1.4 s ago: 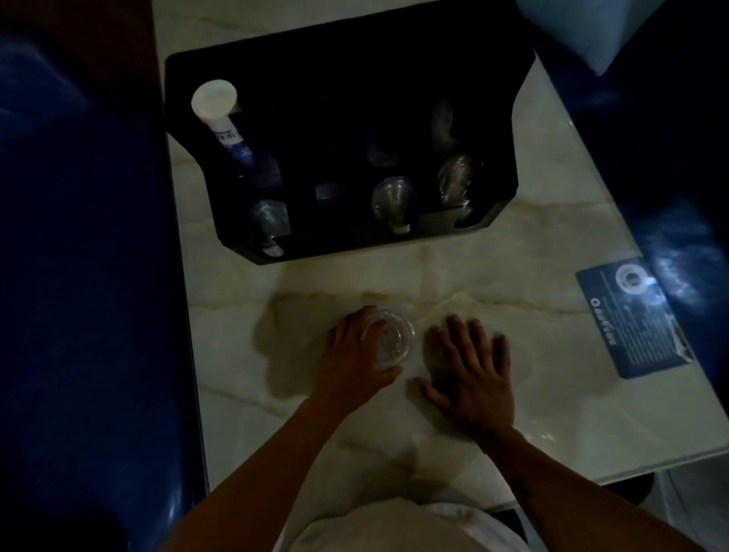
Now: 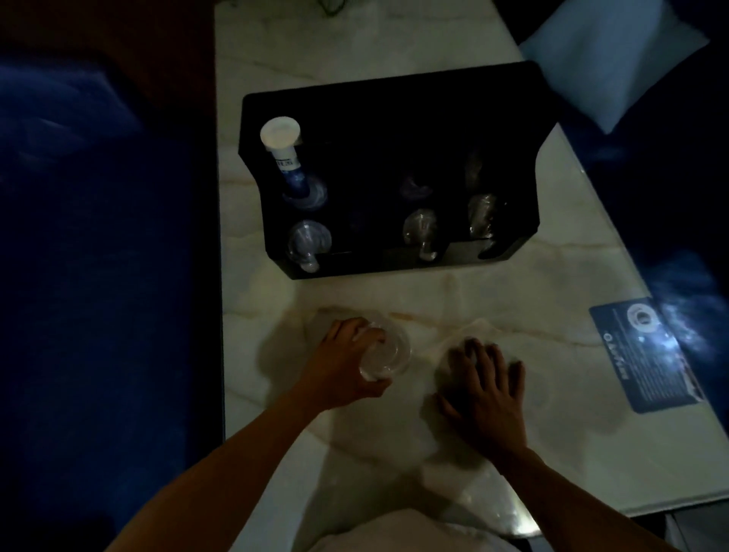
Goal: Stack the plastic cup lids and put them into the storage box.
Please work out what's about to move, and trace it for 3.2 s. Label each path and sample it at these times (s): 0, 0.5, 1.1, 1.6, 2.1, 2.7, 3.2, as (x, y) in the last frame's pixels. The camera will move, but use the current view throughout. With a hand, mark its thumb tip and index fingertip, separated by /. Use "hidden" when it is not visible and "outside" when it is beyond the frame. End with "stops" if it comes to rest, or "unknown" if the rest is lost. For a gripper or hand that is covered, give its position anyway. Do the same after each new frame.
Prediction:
stack of clear plastic cup lids: (383, 349) (305, 246) (309, 234) (308, 238) (313, 238) (312, 237) (308, 234)
left hand: (383, 383)/(376, 332) (310, 287)/(301, 227) (303, 261)/(312, 219) (306, 267)/(314, 219) (312, 266)/(315, 218) (307, 252)/(302, 229) (307, 249)/(304, 230)
right hand: (436, 393)/(457, 349) (375, 376)/(403, 311) stops

